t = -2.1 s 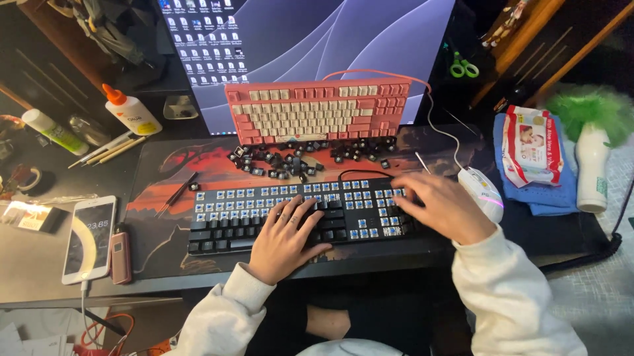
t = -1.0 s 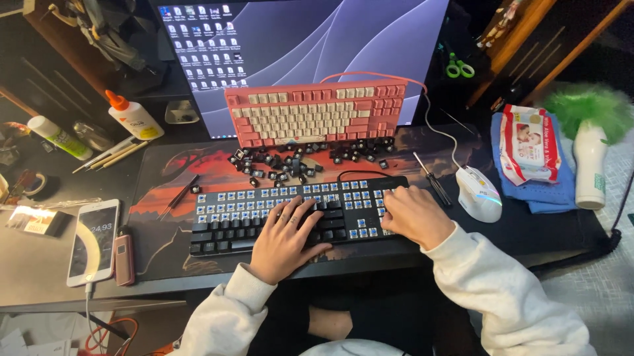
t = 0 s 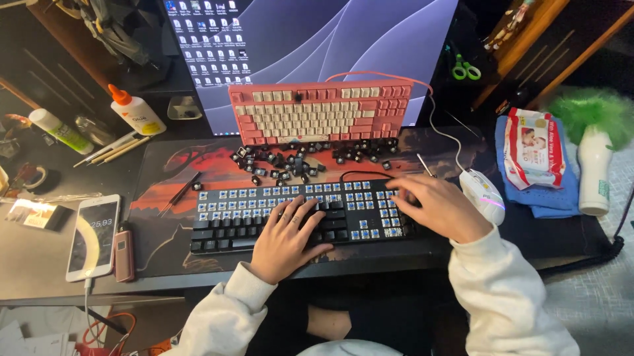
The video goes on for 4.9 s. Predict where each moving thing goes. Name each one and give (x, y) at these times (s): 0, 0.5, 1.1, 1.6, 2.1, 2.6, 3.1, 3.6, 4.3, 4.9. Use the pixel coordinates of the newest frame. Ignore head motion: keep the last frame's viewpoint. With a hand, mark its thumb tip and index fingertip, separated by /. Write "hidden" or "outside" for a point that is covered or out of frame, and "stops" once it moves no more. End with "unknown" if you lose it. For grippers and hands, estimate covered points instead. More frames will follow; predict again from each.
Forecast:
right hand: (394, 201)/(390, 188) (405, 222)/(406, 203) (400, 190)/(416, 200) (397, 193)/(419, 207) (393, 194)/(413, 203) (399, 178)/(399, 162) (402, 222)/(427, 234) (397, 222)/(419, 222) (400, 224)/(412, 213) (400, 219)/(406, 208)

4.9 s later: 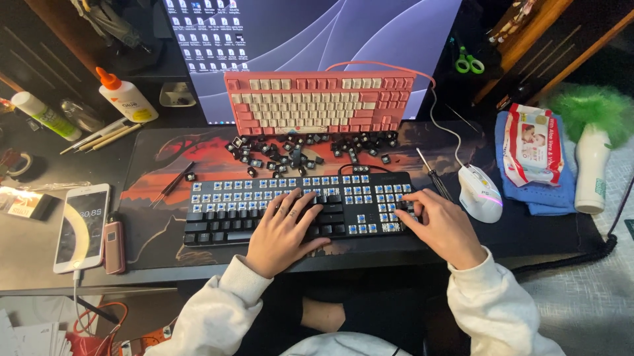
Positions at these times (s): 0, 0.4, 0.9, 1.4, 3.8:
left hand: (329, 238)/(319, 207) (330, 237)/(320, 207) (329, 237)/(319, 207) (328, 237)/(319, 207) outside
right hand: (399, 215)/(405, 203) (394, 197)/(409, 203) (399, 197)/(411, 206) (375, 170)/(373, 130) (408, 229)/(408, 208)

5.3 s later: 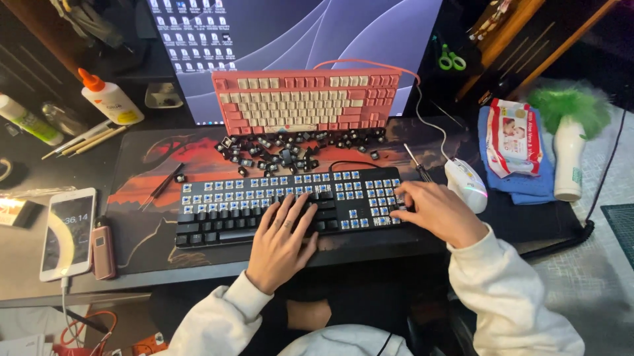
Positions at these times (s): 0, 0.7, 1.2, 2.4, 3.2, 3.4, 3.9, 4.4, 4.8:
wide black keycap: hidden hidden hidden hidden hidden hidden (202, 218) (206, 197) (209, 180)
left hand: (315, 231)/(317, 206) (204, 210)/(183, 191) (226, 230)/(206, 199) (225, 231)/(215, 211) (224, 229)/(210, 212) (224, 228)/(210, 216) (215, 203)/(209, 212) (217, 199)/(208, 214) (212, 162)/(205, 161)
right hand: (399, 214)/(399, 197) (394, 212)/(398, 204) (349, 157)/(335, 133) (273, 202)/(287, 200) (281, 173)/(277, 155) (294, 188)/(297, 185) (286, 197)/(299, 199) (287, 194)/(298, 198) (290, 192)/(299, 196)

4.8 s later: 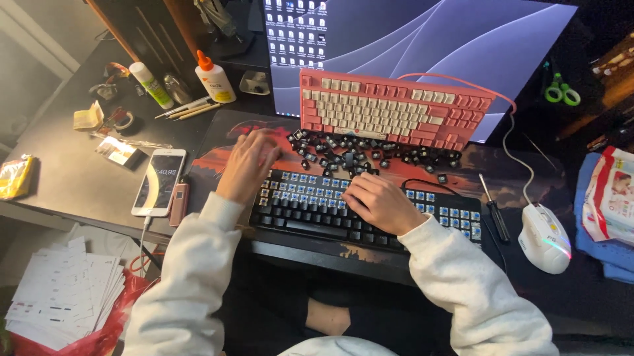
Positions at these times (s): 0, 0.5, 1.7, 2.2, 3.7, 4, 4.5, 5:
wide black keycap: (275, 165) (283, 147) stops
long black shift keycap: hidden hidden (262, 206) (275, 144) (287, 126) stops
left hand: (281, 149)/(275, 147) (272, 188)/(256, 204) (270, 193)/(263, 203) (280, 154)/(281, 150) (279, 174)/(268, 184) (278, 157)/(277, 131) (249, 175)/(263, 178) (248, 174)/(261, 180)
right hand: (344, 194)/(352, 200) (352, 186)/(362, 199) (349, 188)/(360, 201) (349, 188)/(360, 200) (348, 189)/(360, 201) (348, 188)/(359, 202) (292, 206)/(293, 202) (269, 203)/(280, 197)

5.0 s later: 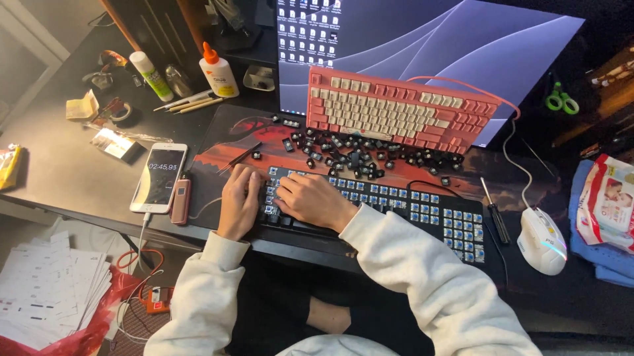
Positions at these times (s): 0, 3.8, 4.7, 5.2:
left hand: (254, 172)/(266, 178) (255, 264)/(266, 245) (288, 231)/(299, 212) (284, 233)/(302, 218)
right hand: (275, 201)/(286, 196) (517, 238)/(537, 210) (532, 244)/(541, 223) (531, 243)/(542, 223)

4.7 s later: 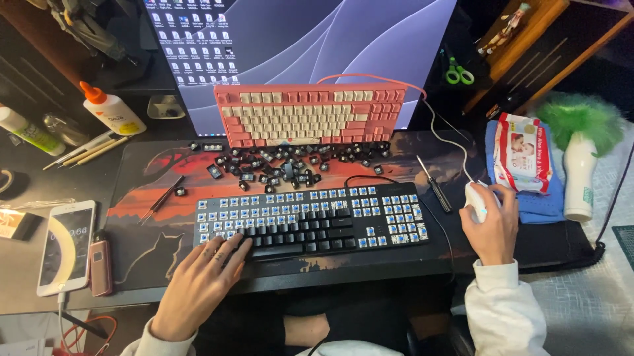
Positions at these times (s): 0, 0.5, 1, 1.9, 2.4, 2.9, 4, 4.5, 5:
white computer mouse: (477, 201) (478, 200) (479, 201) (478, 201) (477, 200) (480, 216) stops
black spacebar keycap: (275, 251) (275, 251) (275, 251) hidden hidden hidden (279, 242) (241, 156) (217, 175)
left hand: (242, 263)/(248, 239) (239, 264)/(253, 244) (244, 260)/(253, 239) (271, 253)/(286, 237) (276, 252)/(290, 234) (281, 253)/(279, 244) (269, 248)/(264, 231) (225, 261)/(217, 228) (238, 262)/(223, 237)
right hand: (471, 207)/(473, 186) (470, 206)/(474, 186) (472, 206)/(473, 185) (472, 204)/(473, 185) (472, 205)/(477, 183) (327, 253)/(325, 245) (289, 242)/(289, 236) (255, 196)/(253, 186) (231, 243)/(235, 228)

